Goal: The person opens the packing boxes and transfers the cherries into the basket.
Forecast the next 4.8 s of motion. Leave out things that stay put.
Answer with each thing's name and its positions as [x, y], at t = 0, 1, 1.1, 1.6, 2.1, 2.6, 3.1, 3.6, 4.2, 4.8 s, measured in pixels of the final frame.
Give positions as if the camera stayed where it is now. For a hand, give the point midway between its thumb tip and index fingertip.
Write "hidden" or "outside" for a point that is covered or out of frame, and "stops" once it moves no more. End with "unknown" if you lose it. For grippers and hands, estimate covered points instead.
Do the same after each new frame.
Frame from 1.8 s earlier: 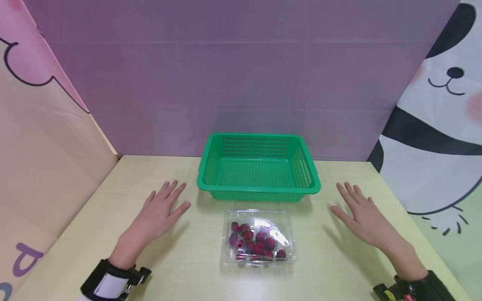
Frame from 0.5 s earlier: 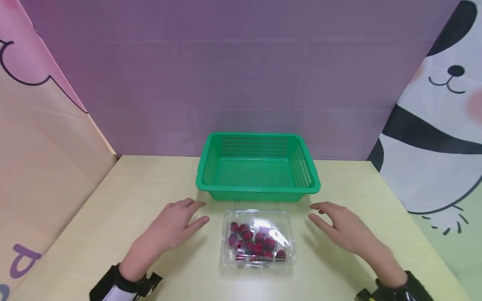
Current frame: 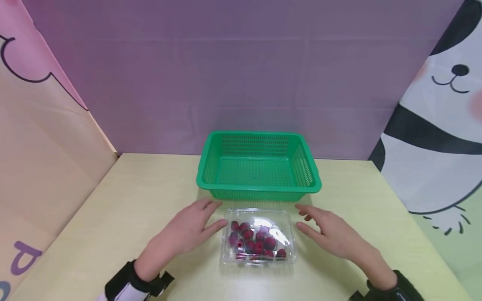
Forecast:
left hand: [225, 212] [249, 239] [249, 239] [250, 239] [254, 238] [256, 240] [256, 239] stops
right hand: [297, 216] [285, 227] [285, 231] [284, 236] [282, 234] [284, 231] [284, 229] [284, 228] [285, 226] [287, 222]

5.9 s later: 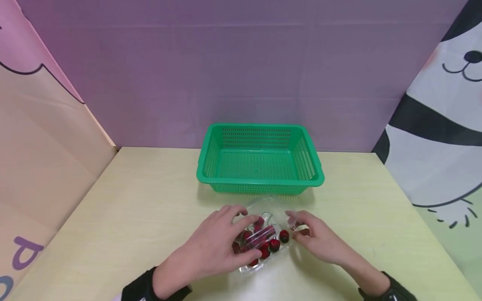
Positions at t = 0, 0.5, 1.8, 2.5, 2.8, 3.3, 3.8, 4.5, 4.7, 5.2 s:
clear plastic clamshell box: [261, 236] [259, 240] [251, 242] stops
pair of red cherries: hidden hidden [278, 259] [280, 258] [280, 257] [281, 254] [280, 251] stops
left hand: [261, 234] [253, 227] [212, 206] [197, 226] [196, 235] [206, 250] [206, 263] [208, 257] [211, 252] [230, 237]
right hand: [289, 223] [291, 225] [292, 221] [290, 217] [289, 216] [286, 212] [283, 209] [285, 212] [282, 226] [279, 245]

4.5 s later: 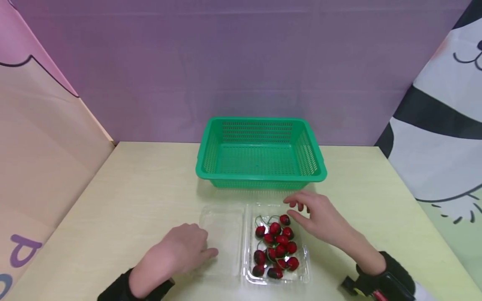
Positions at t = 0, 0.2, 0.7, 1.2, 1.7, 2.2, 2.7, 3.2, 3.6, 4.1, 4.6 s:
pair of red cherries: [282, 246] [282, 246] [281, 245] [281, 246] [280, 247] [282, 242] [291, 223] [291, 198] [294, 178] [299, 166] [302, 165]
left hand: [209, 256] [212, 251] [230, 236] [255, 230] [261, 234] [260, 238] [261, 238] [261, 242] [269, 253] [271, 263] [265, 265]
right hand: [287, 209] [283, 224] [280, 242] [282, 245] [280, 244] [284, 238] [290, 218] [297, 194] [300, 176] [306, 164] [309, 163]

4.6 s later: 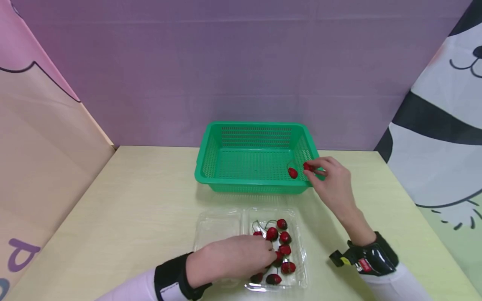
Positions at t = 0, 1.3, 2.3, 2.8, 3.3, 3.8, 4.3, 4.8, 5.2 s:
pair of red cherries: [300, 170] [286, 177] stops
pair of red cherries: hidden hidden hidden [273, 255] [269, 243] [265, 231] [263, 220] [258, 202] [252, 185]
left hand: [263, 271] [266, 271] [271, 266] [273, 258] [272, 245] [267, 234] [265, 222] [262, 206] [257, 188]
right hand: [307, 168] [307, 171] [307, 171] [302, 174] [292, 186] [285, 205] [280, 224] [275, 232] [271, 238]

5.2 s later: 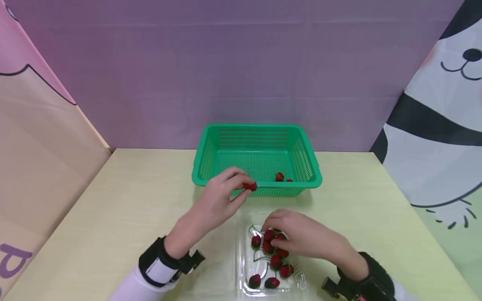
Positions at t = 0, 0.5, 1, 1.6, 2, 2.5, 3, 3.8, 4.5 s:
pair of red cherries: [249, 186] [242, 177] [234, 174] [230, 177] [236, 179] stops
left hand: [254, 189] [246, 179] [238, 174] [234, 175] [232, 176] [233, 177] [233, 177] [235, 178] [238, 181]

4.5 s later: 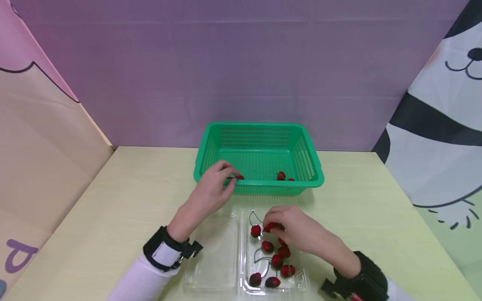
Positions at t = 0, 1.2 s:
pair of red cherries: [263, 229] [272, 193]
right hand: [269, 231] [279, 198]

